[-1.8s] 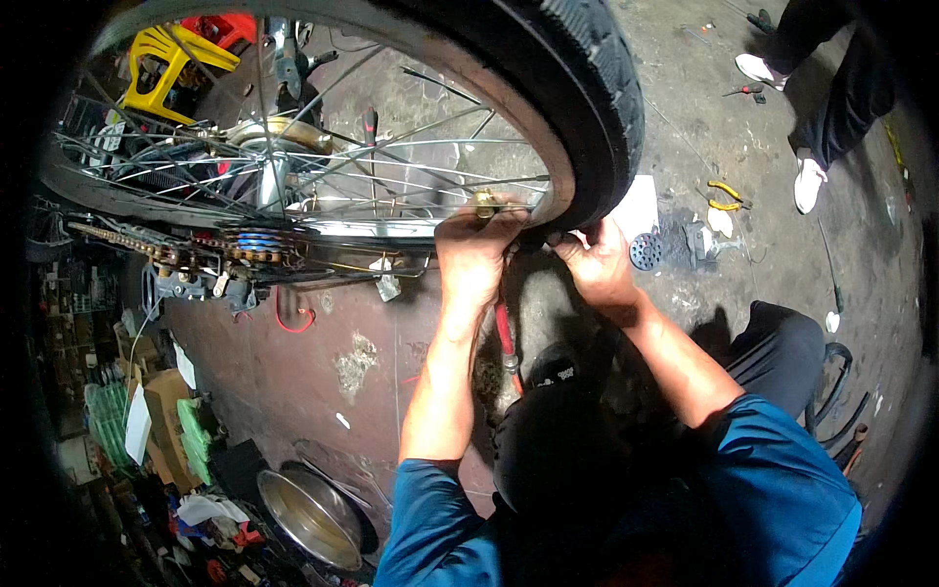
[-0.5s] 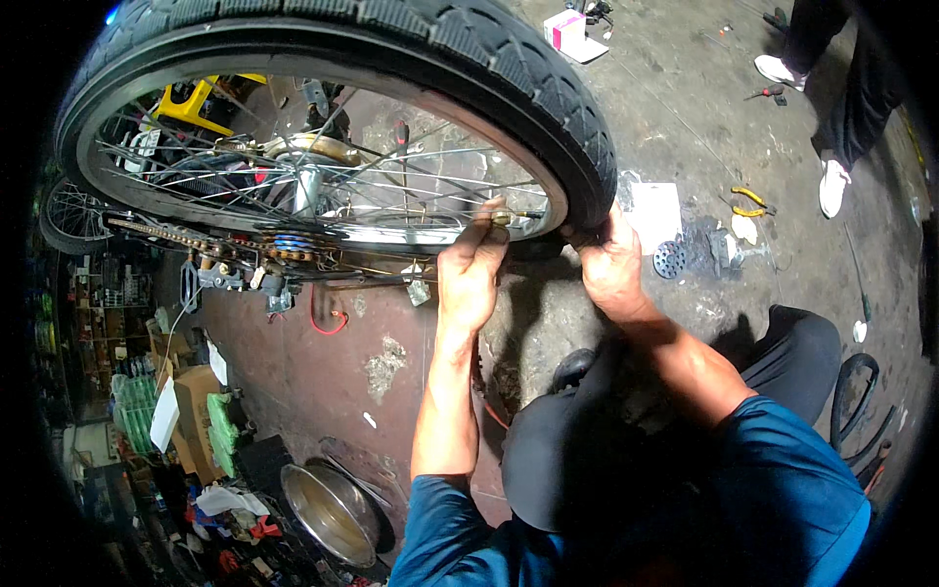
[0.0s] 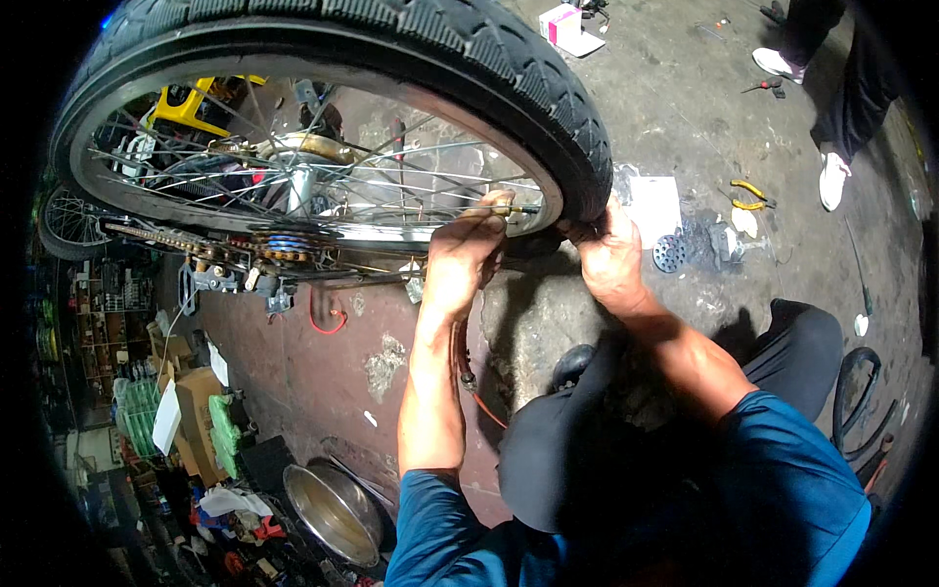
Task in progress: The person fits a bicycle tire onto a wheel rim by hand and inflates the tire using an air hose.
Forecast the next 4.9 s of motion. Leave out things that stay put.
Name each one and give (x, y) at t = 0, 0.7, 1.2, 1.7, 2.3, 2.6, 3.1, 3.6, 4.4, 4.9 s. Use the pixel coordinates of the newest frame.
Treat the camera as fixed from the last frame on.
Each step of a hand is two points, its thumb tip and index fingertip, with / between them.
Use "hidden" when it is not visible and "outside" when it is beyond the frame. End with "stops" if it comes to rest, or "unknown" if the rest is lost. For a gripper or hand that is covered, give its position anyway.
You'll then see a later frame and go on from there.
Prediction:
bicycle wheel with black tire: (330, 139) (340, 139) (342, 143) (338, 140) (336, 143) (336, 150) (369, 160) (416, 165) (420, 172) (420, 180)
red air hose with brass chuck: (462, 349) (463, 338) (448, 384) (454, 379) (459, 386) (464, 396) (474, 444) hidden hidden (519, 350)
left hand: (501, 223)/(508, 200) (502, 220)/(514, 196) (510, 223)/(507, 206) (508, 221)/(504, 201) (511, 227)/(505, 205) (519, 222)/(513, 203) (525, 229)/(519, 196) (544, 312)/(534, 295) (501, 306)/(494, 297) (500, 224)/(490, 208)
right hand: (566, 224)/(572, 184) (570, 221)/(573, 192) (577, 225)/(575, 193) (574, 228)/(575, 197) (577, 225)/(575, 193) (581, 226)/(583, 189) (582, 229)/(587, 190) (579, 214)/(584, 176) (568, 226)/(578, 195) (579, 242)/(566, 179)

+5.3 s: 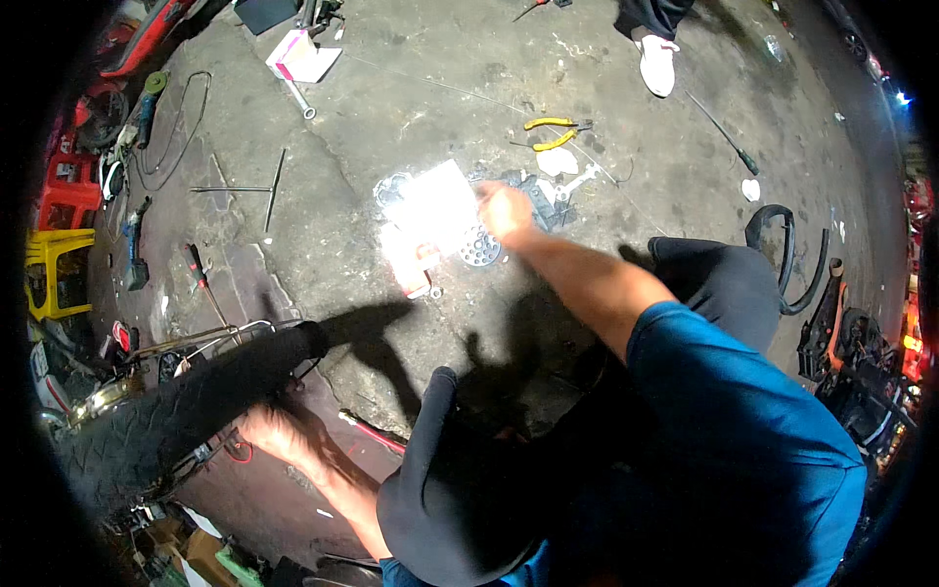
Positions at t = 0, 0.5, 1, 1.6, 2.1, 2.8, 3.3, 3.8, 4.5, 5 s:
bicycle wheel with black tire: (183, 411) (209, 265) stops
left hand: (242, 376)/(244, 358) (388, 371)/(387, 370) (422, 357)/(418, 355) (429, 306)/(434, 306) (359, 389)/(361, 390) (303, 418)/(294, 417) (276, 395)/(270, 390) (329, 375)/(316, 375) (355, 306)/(335, 298) (363, 515)/(364, 518)
right hand: (484, 204)/(481, 196) (487, 190)/(485, 178) (472, 202)/(469, 200) (427, 292)/(420, 293) (431, 254)/(432, 251) (393, 229)/(390, 218) (357, 227)/(363, 227) (350, 190)/(347, 213) (456, 135)/(436, 135) (425, 175)/(416, 154)

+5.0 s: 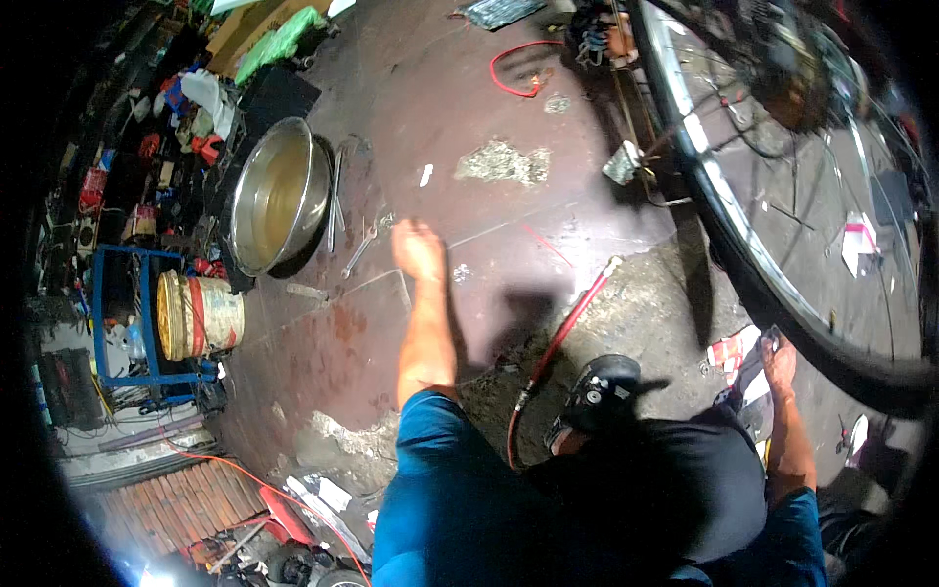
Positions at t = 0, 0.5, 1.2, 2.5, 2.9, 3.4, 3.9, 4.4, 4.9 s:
bicycle wheel with black tire: (800, 183) (800, 183) (800, 183) (800, 183) (800, 183) (847, 250) stops
thin metal pin: hidden hidden (644, 327) (712, 339) (802, 290) (826, 297) (823, 286) stops
left hand: (424, 226)/(419, 226) (351, 240)/(350, 247) (631, 329)/(633, 319) (713, 324)/(710, 328) (803, 292)/(804, 288) (826, 290)/(825, 292) stops
right hand: (769, 345)/(780, 335) (746, 370)/(760, 364) (655, 339)/(658, 327) (712, 357)/(704, 363) (770, 357)/(804, 346) (800, 354)/(816, 342) (802, 352)/(810, 344) (795, 353)/(814, 346) (794, 356)/(811, 348)

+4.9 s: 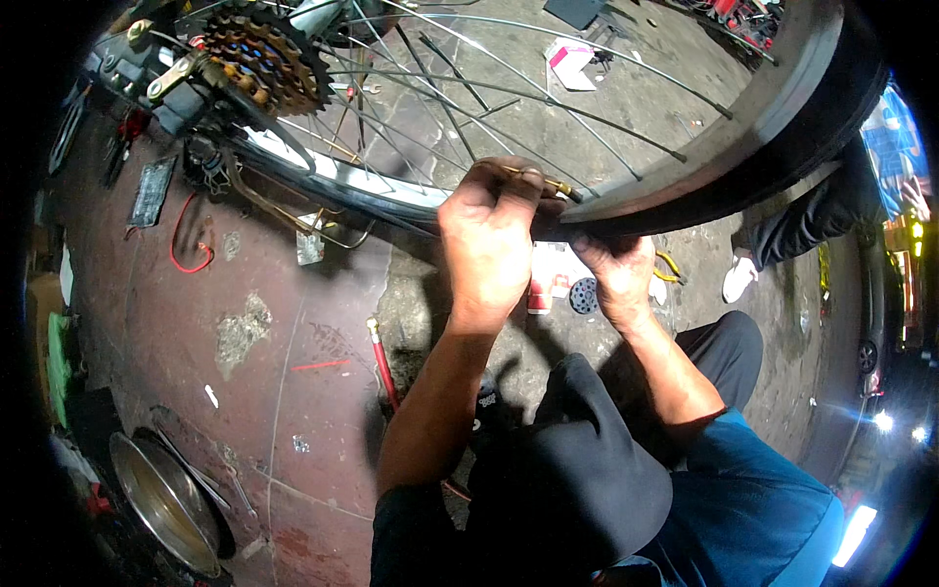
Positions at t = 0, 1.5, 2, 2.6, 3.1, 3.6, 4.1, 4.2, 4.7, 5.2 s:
bicycle wheel with black tire: (540, 100) (489, 108) stops
left hand: (532, 174)/(536, 174) (547, 173)/(551, 172) (551, 175)/(554, 174) (552, 173)/(553, 171) (549, 178)/(554, 176) (558, 174)/(558, 176) (557, 177)/(559, 175) (553, 177)/(557, 174) (568, 183)/(567, 182) (559, 181)/(562, 183)
right hand: (574, 240)/(587, 211) (590, 231)/(601, 201) (593, 227)/(604, 199) (592, 226)/(606, 197) (591, 227)/(603, 199) (594, 224)/(606, 198) stops

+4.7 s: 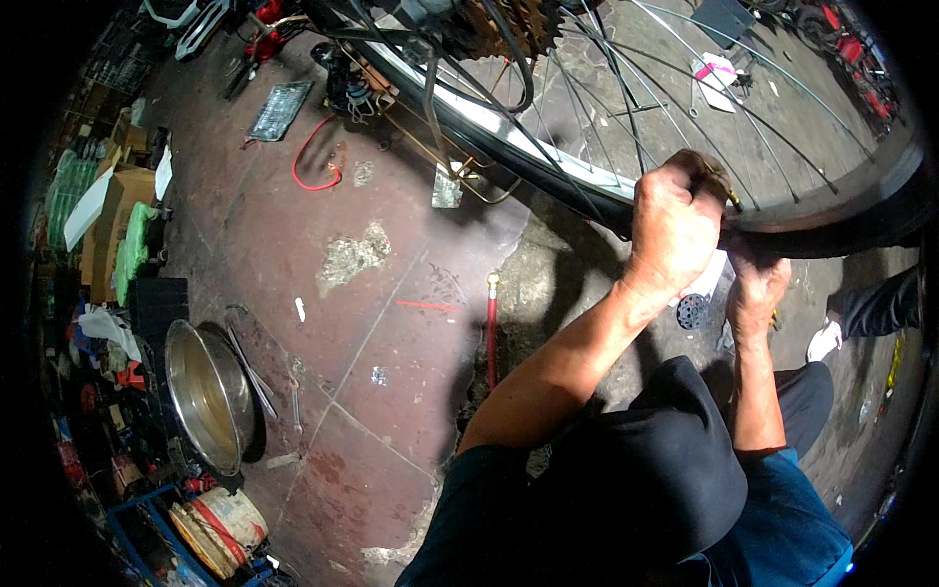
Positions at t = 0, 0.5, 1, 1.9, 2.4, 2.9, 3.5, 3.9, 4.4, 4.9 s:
bicycle wheel with black tire: (660, 112) (656, 111) (681, 116) (699, 118) (700, 119) (696, 125) (682, 127) (687, 125) (689, 127) (678, 105)
left hand: (722, 193)/(720, 192) (714, 189)/(715, 191) (561, 307)/(554, 289) (674, 239)/(695, 184) (680, 232)/(696, 198) (585, 208)/(580, 169) (603, 205)/(607, 168) (604, 207)/(611, 172) (590, 208)/(587, 161) (608, 222)/(602, 175)
right hand: (732, 242)/(744, 220) (731, 239)/(744, 219) (735, 235)/(757, 195) (745, 252)/(764, 181) (769, 223)/(783, 186) (749, 227)/(773, 194) (752, 228)/(774, 200) (784, 250)/(759, 175) (829, 267)/(791, 162) (832, 233)/(797, 170)

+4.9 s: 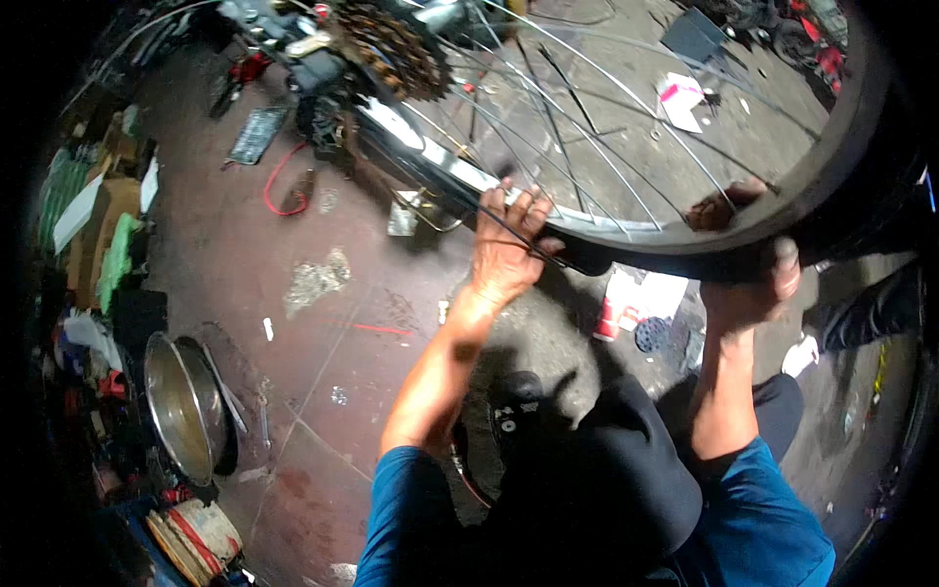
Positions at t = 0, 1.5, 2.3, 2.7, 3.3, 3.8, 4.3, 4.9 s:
bicycle wheel with black tire: (616, 125) (619, 134) (611, 132) (601, 131) (617, 141) (622, 141) (635, 147) (605, 133)
left hand: (555, 246)/(546, 200) (494, 238)/(481, 224) (496, 229)/(482, 215) (483, 260)/(469, 247) (487, 262)/(476, 248) (488, 275)/(477, 264) (461, 307)/(446, 295) (494, 229)/(491, 220)
right hand: (782, 246)/(744, 182) (705, 246)/(729, 206) (738, 248)/(737, 181) (771, 219)/(776, 168) (751, 233)/(755, 167) (691, 234)/(725, 182) (764, 219)/(780, 156) (619, 245)/(639, 216)

